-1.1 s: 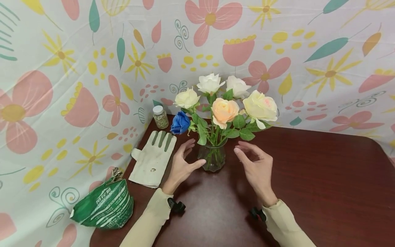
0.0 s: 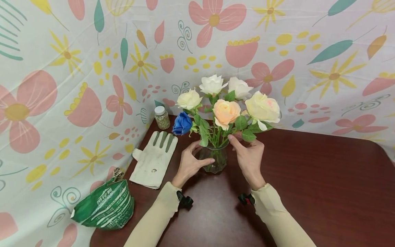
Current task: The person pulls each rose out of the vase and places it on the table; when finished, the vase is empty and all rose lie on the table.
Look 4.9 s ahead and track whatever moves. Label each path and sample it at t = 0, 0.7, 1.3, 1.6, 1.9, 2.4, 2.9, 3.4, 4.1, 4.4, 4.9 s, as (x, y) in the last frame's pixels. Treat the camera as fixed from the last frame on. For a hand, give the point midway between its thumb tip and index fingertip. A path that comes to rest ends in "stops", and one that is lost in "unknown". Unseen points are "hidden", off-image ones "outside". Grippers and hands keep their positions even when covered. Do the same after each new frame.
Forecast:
large cream rose: (249, 121) (255, 118) (265, 113) (275, 109) (289, 109) (321, 109) (351, 110) (370, 126) (360, 148) (358, 154) (348, 163)
right hand: (237, 134) (242, 130) (250, 124) (261, 119) (273, 117) (302, 115) (334, 116) (358, 131) (362, 149) (358, 156) (356, 169)

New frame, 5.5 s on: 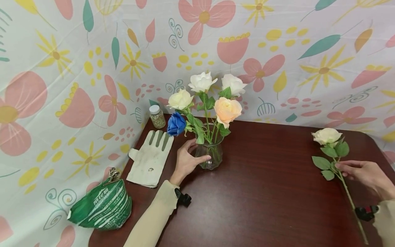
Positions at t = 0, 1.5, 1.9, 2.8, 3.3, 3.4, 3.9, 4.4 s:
right hand: (342, 165) (337, 156) (306, 150) (241, 145) (228, 133) (227, 131) (225, 126) (225, 126)

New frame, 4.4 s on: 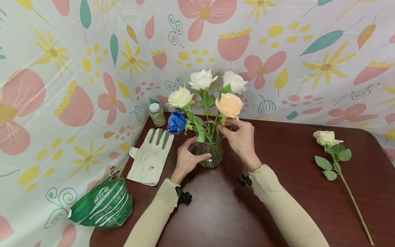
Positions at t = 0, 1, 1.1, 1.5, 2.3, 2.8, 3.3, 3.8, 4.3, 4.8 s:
peach rose: (223, 121) (237, 115) (239, 113) (250, 106) (282, 99) (312, 101) (339, 110) (344, 127) (332, 144) (320, 153)
right hand: (226, 124) (237, 115) (239, 115) (253, 111) (284, 99) (310, 104) (332, 117) (342, 124) (329, 139) (322, 148)

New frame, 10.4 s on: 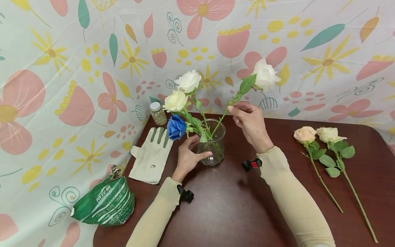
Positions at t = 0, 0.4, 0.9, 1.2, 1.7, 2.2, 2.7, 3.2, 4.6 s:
white rose: (236, 99) (241, 97) (251, 94) (256, 92) (274, 88) (293, 85) (310, 86) (325, 97) (293, 142)
right hand: (236, 107) (241, 105) (253, 99) (258, 96) (276, 91) (295, 88) (312, 89) (326, 101) (298, 140)

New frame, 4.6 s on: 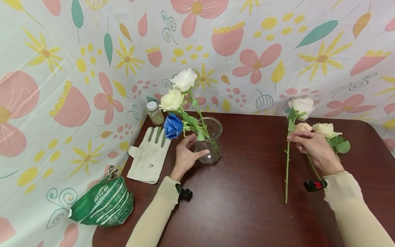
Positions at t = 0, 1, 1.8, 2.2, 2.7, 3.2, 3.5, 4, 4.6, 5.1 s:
white rose: (289, 139) (284, 147) stops
right hand: (294, 137) (288, 146) (289, 149) (289, 149) (291, 142) (280, 134) (268, 128) (236, 119) (214, 112) (206, 109)

